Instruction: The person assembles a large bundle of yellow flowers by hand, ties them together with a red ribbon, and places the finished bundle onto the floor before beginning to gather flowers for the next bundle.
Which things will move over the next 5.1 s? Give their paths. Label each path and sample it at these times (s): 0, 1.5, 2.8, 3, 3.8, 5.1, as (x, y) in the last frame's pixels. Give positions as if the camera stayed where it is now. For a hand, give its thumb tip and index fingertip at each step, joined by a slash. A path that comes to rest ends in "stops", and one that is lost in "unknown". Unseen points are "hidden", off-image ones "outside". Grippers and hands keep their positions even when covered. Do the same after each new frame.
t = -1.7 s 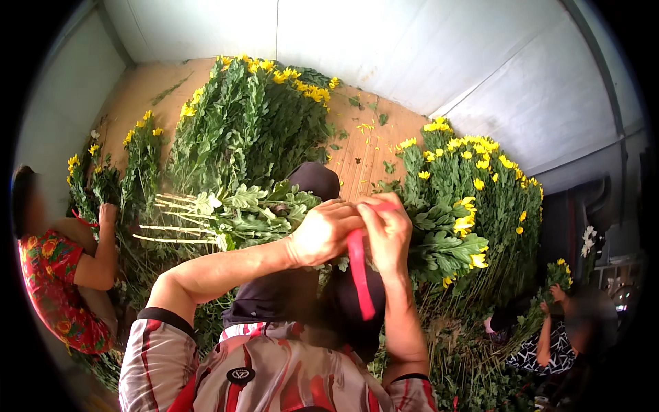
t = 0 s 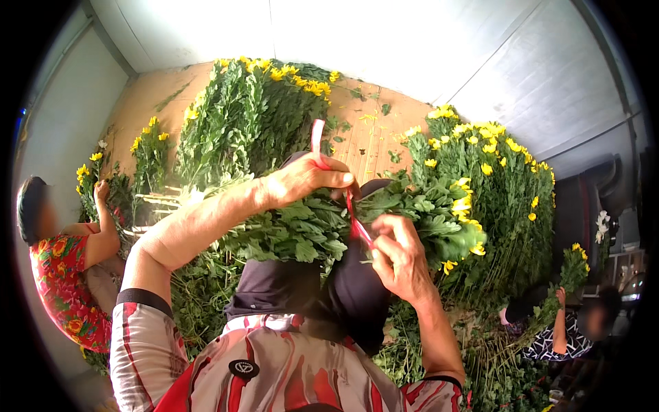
large bundle of yellow flowers: (319, 221) (282, 219) (305, 231) (309, 220) (481, 330) hidden
red ribbon: (350, 204) (346, 230) (368, 244) (357, 241) (477, 330) hidden
left hand: (346, 184)/(339, 195) (348, 215)/(352, 203) (172, 252)/(151, 226) (162, 245)/(159, 234) (216, 127)/(216, 130) (316, 157)/(313, 161)
right hand: (374, 250)/(375, 246) (374, 201)/(373, 192) (350, 260)/(380, 200) (355, 257)/(367, 197) (485, 340)/(502, 332) (405, 200)/(417, 201)

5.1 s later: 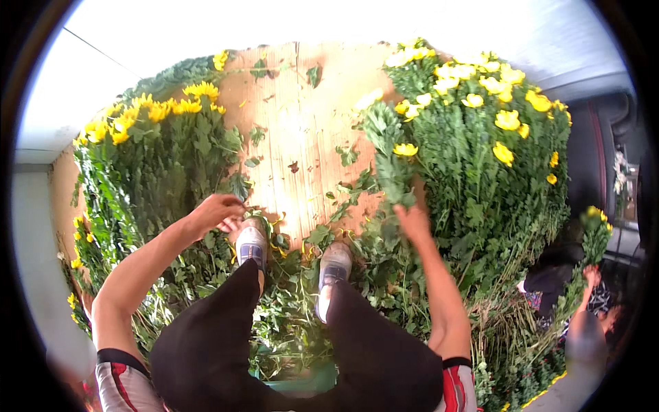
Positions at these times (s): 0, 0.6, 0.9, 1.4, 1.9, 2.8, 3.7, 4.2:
bunch of yellow chrysanthemum stems: (396, 185) (320, 182) (330, 198) (330, 198) (330, 198) (350, 199) (351, 202) (340, 210)
left hand: (243, 210)/(245, 210) (313, 170)/(302, 174) (305, 199)/(302, 195) (311, 218)/(313, 216) (285, 221)/(286, 218) (346, 213)/(343, 213) (326, 204)/(332, 198) (328, 216)/(332, 222)
right hand: (396, 210)/(413, 202) (342, 176)/(346, 159) (394, 198)/(410, 175) (499, 181)/(527, 167) (452, 228)/(484, 207) (391, 230)/(404, 207) (393, 177)/(393, 169) (377, 203)/(385, 185)

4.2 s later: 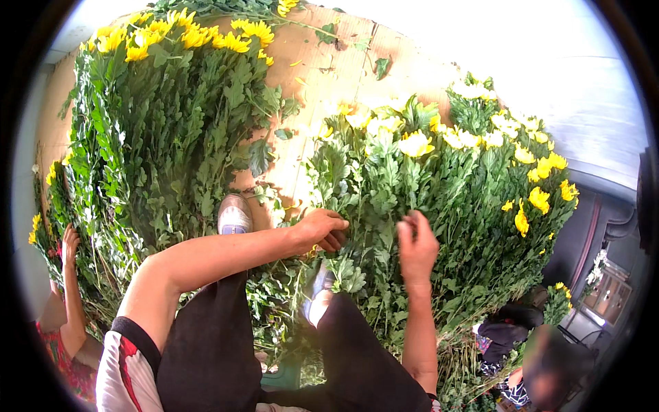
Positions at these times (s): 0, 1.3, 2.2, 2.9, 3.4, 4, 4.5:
bunch of yellow chrysanthemum stems: (360, 216) (335, 207) (338, 204) (312, 199) (340, 206) (312, 213) (330, 218)
left hand: (349, 221)/(347, 226) (316, 194)/(318, 196) (347, 231)/(345, 217) (334, 213)/(332, 213) (327, 243)/(348, 225) (324, 238)/(325, 236) (308, 258)/(341, 239)
right hand: (402, 226)/(415, 211) (349, 242)/(365, 225) (353, 231)/(353, 220) (392, 226)/(401, 221) (357, 243)/(360, 229) (332, 251)/(341, 231) (322, 279)/(338, 244)

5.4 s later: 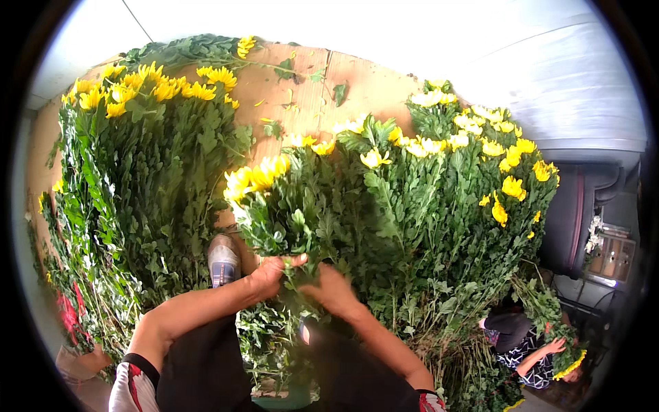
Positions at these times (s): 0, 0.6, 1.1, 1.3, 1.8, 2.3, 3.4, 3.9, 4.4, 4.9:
bunch of yellow chrysanthemum stems: (285, 235) (280, 227) (268, 229) (263, 226) (259, 225) (264, 224) (319, 218) (318, 215) (312, 218) (305, 218)
left hand: (302, 255)/(308, 258) (300, 245)/(305, 248) (290, 250)/(295, 249) (284, 248)/(289, 247) (282, 247)/(288, 245) (284, 247)/(289, 245) (330, 255)/(333, 250) (325, 260)/(323, 239) (300, 257)/(321, 242) (303, 248)/(310, 244)
right hand: (304, 282)/(319, 262) (336, 276)/(333, 267) (345, 232)/(358, 216) (366, 231)/(372, 222) (333, 247)/(337, 229) (346, 231)/(357, 219) (324, 235)/(326, 217) (332, 232)/(332, 219) (328, 238)/(329, 218) (323, 236)/(324, 222)

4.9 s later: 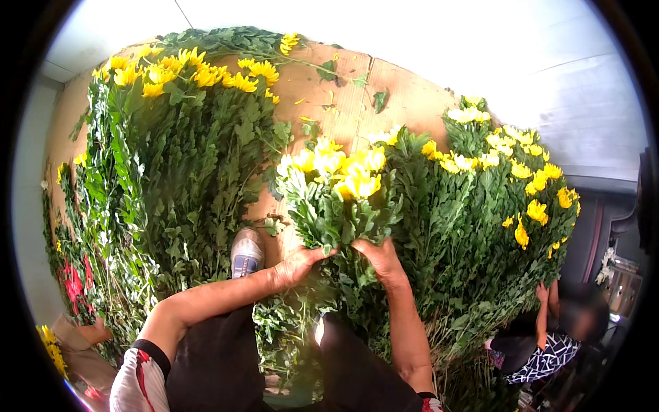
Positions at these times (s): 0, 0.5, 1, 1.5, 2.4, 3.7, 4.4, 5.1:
bunch of yellow chrysanthemum stems: (338, 221) (339, 233) (348, 230) (337, 231) (312, 224) (295, 221) (299, 221) (302, 222)
left hand: (332, 251)/(339, 247) (350, 274)/(353, 254) (356, 272)/(363, 255) (326, 284)/(351, 263) (316, 250)/(330, 247) (308, 247)/(311, 244) (313, 248)/(315, 247) (321, 246)/(320, 246)
right hand: (354, 241)/(355, 227) (375, 234)/(363, 225) (369, 225)/(382, 213) (365, 244)/(369, 234) (377, 218)/(380, 192) (404, 232)/(415, 227) (444, 244)/(435, 249) (415, 232)/(423, 228)

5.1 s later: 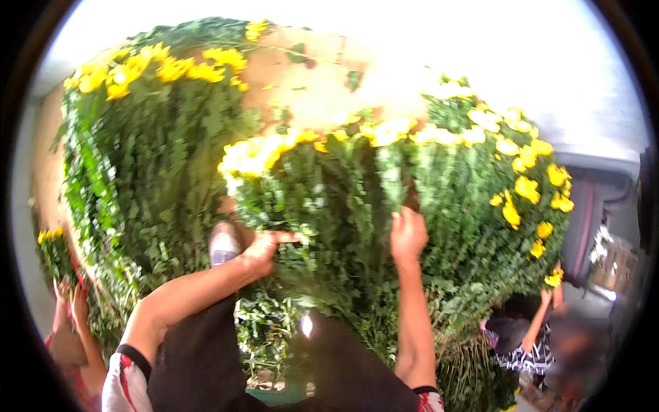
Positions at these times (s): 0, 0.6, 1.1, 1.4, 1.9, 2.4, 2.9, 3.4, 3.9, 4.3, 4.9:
bunch of yellow chrysanthemum stems: (276, 211) (291, 208) (295, 208) (310, 212) (296, 213) (261, 214) (256, 210) (254, 210) (262, 210) (267, 204) (293, 190)
leafy yellow chrysanthemum stem: hidden hidden hidden hidden hidden (398, 197) (372, 206) (379, 199) (327, 204) (395, 206) (335, 195)
left hand: (297, 235)/(297, 234) (321, 229)/(317, 225) (316, 235)/(319, 229) (315, 235)/(322, 235) (310, 235)/(315, 235) (271, 233)/(275, 231) (269, 229)/(274, 227) (268, 229)/(274, 228) (278, 227)/(284, 225) (290, 219)/(295, 220) (303, 224)/(307, 224)
right hand: (396, 214)/(405, 210) (328, 260)/(324, 247) (329, 253)/(339, 247) (341, 270)/(348, 262) (351, 271)/(357, 254) (382, 243)/(389, 234) (399, 226)/(400, 216) (384, 234)/(391, 226) (328, 246)/(356, 214) (384, 253)/(408, 231) (338, 268)/(348, 229)

